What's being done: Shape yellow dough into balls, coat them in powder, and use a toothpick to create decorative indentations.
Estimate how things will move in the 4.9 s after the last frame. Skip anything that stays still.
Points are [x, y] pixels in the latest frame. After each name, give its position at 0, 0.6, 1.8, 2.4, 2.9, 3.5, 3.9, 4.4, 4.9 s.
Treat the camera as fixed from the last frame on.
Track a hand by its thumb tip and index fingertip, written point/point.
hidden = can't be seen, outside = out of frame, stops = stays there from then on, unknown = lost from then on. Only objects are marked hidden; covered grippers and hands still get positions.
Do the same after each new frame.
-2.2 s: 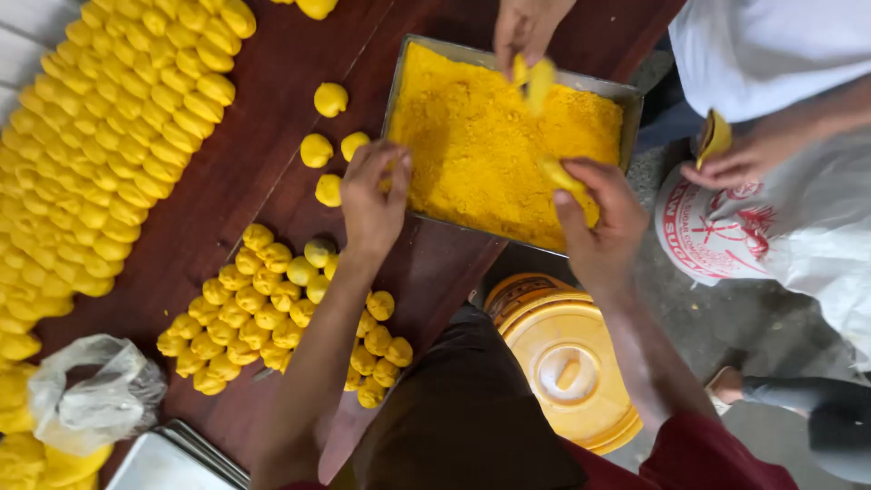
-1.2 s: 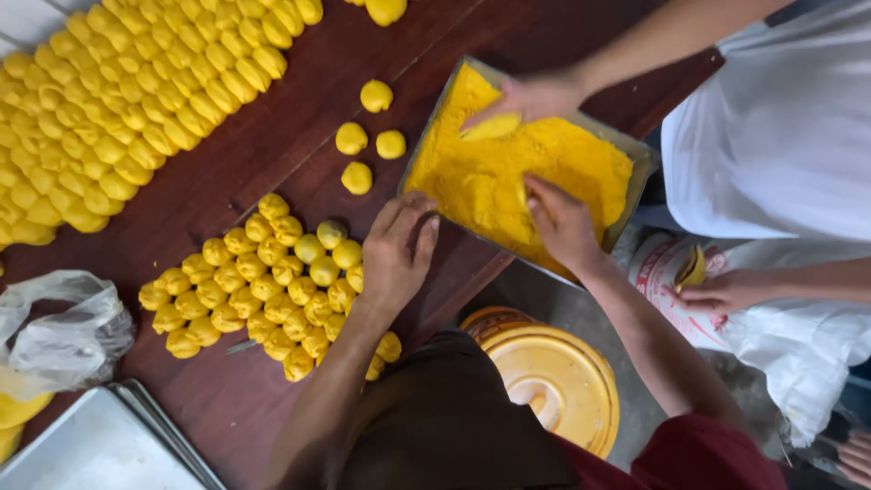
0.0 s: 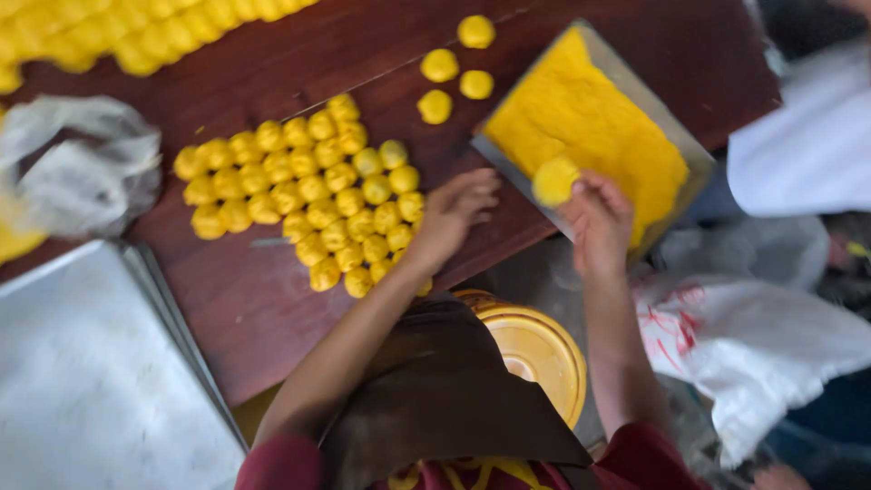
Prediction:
notched yellow dough disc: [555, 181] [571, 180] [441, 209] [181, 319] [52, 313] [51, 314] outside [20, 334] [20, 334]
yellow dough piece: hidden hidden hidden hidden hidden hidden hidden [328, 273] [302, 286]
left hand: [483, 193]/[494, 176] [416, 195]/[421, 183] [397, 214]/[413, 200] [112, 365]/[127, 346] outside [21, 348]/outside [9, 362]/outside [297, 306]/[290, 281] [235, 345]/[216, 310]
right hand: [582, 187]/[580, 181] [575, 196]/[571, 187] [458, 206]/[445, 196] [136, 340]/[134, 329] outside [66, 346]/[58, 328] [240, 357]/[236, 339] [329, 283]/[327, 270] [254, 331]/[250, 310]

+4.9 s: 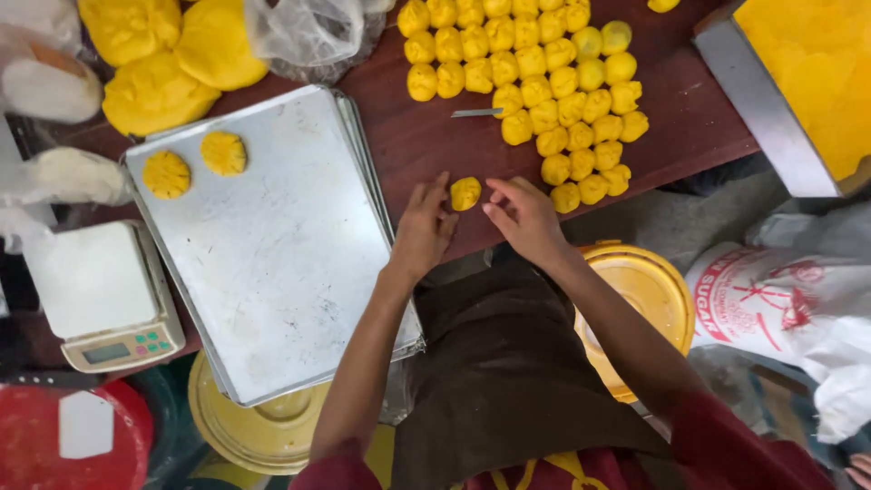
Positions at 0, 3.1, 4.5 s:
yellow dough piece: [465, 193] [463, 88] [608, 98]
orange lidded bucket: [631, 316] [518, 433] [598, 296]
left hand: [453, 219]/[449, 174] [477, 68]/[481, 57] [625, 80]/[623, 64]
right hand: [486, 207]/[486, 183] [517, 457]/[514, 483] [643, 69]/[642, 56]

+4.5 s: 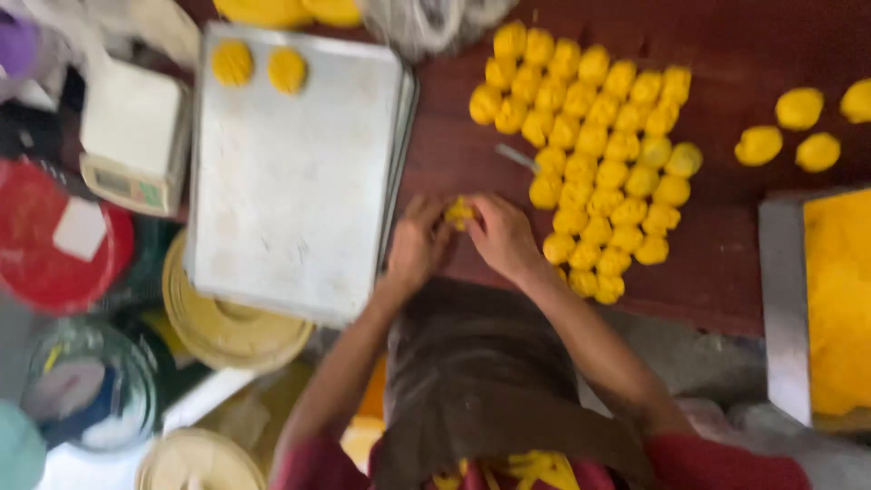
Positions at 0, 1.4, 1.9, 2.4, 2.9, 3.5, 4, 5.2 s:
yellow dough piece: [460, 212] [471, 188] [479, 184] [466, 193] [469, 196] [473, 199] [471, 197] [459, 200]
thin metal blade: [517, 158] [517, 158] [517, 158] [517, 158] [517, 158] [497, 139] hidden [483, 180]
left hand: [444, 218]/[445, 200] [450, 201]/[450, 181] [457, 195]/[456, 180] [451, 192]/[448, 189] [403, 243]/[407, 233] [462, 209]/[464, 177] [459, 220]/[464, 199] [436, 201]/[429, 179]
right hand: [463, 215]/[464, 201] [480, 208]/[485, 192] [478, 203]/[485, 189] [466, 193]/[470, 189] [419, 175]/[433, 123] [497, 144]/[503, 131] [510, 143]/[513, 138] [485, 197]/[483, 195]

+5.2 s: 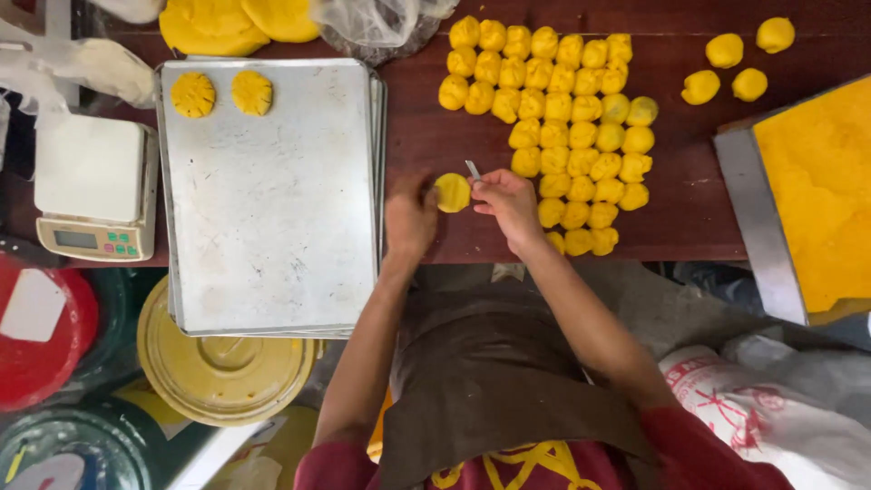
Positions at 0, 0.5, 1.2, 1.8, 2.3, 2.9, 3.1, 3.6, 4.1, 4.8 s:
yellow dough piece: [452, 192] [464, 190] [453, 194] [467, 188] [464, 185] [430, 179] [445, 181] [451, 194] [443, 189] [460, 210]
thin metal blade: [474, 171] [514, 157] [540, 182] [512, 191] [496, 195] [485, 190] [482, 188] [514, 204] [503, 188] [498, 196]
left hand: [431, 192]/[422, 172] [467, 204]/[449, 167] [441, 194]/[424, 172] [458, 181]/[460, 160] [468, 182]/[461, 152] [432, 174]/[439, 141] [452, 183]/[453, 141] [455, 193]/[463, 161] [455, 189]/[460, 146] [469, 216]/[462, 158]
right hand: [477, 185]/[475, 185] [515, 174]/[512, 173] [542, 196]/[539, 190] [517, 202]/[520, 191] [513, 196]/[511, 192] [496, 192]/[490, 187] [495, 188]/[486, 183] [535, 200]/[530, 197] [516, 192]/[511, 186] [520, 197]/[514, 194]

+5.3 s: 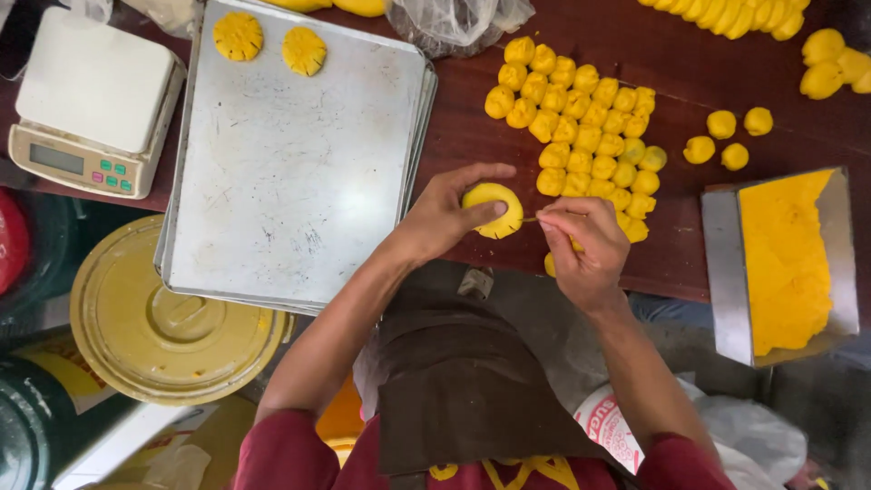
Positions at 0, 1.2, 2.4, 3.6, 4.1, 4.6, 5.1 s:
yellow dough piece: [491, 210] [498, 212] [504, 225] [488, 215] [538, 268] [690, 382] [672, 372]
thin metal blade: [531, 219] [554, 218] [552, 228] [522, 197] stops
left hand: [503, 208]/[514, 179] [505, 207]/[512, 189] [514, 221]/[521, 192] [485, 221]/[493, 201] [537, 261]/[537, 242] [664, 322]/[706, 269] [663, 300]/[678, 282]
right hand: [546, 220]/[543, 216] [571, 220]/[573, 216] [566, 230]/[565, 224] [527, 228]/[532, 209] [536, 280]/[539, 263] [691, 391]/[696, 384] [680, 382]/[680, 375]

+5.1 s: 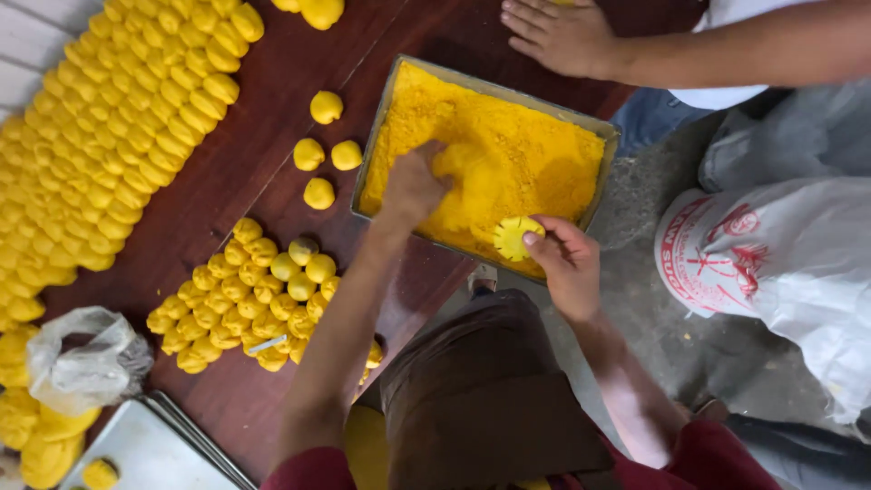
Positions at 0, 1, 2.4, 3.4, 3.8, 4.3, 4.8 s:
yellow dough piece: [517, 238] [448, 180] [448, 180] [232, 430] [189, 429] [175, 431] [167, 435]
left hand: [450, 185]/[443, 148] [442, 267]/[435, 243] [410, 200]/[407, 177] [237, 433]/[231, 424] [193, 432]/[189, 420] [187, 439]/[177, 428] [164, 439]/[145, 434]
right hand: [531, 238]/[532, 223] [471, 191]/[459, 176] [491, 140]/[444, 160] [206, 432]/[219, 419] [155, 438]/[178, 418] [144, 442]/[164, 409] [166, 426]/[182, 401]

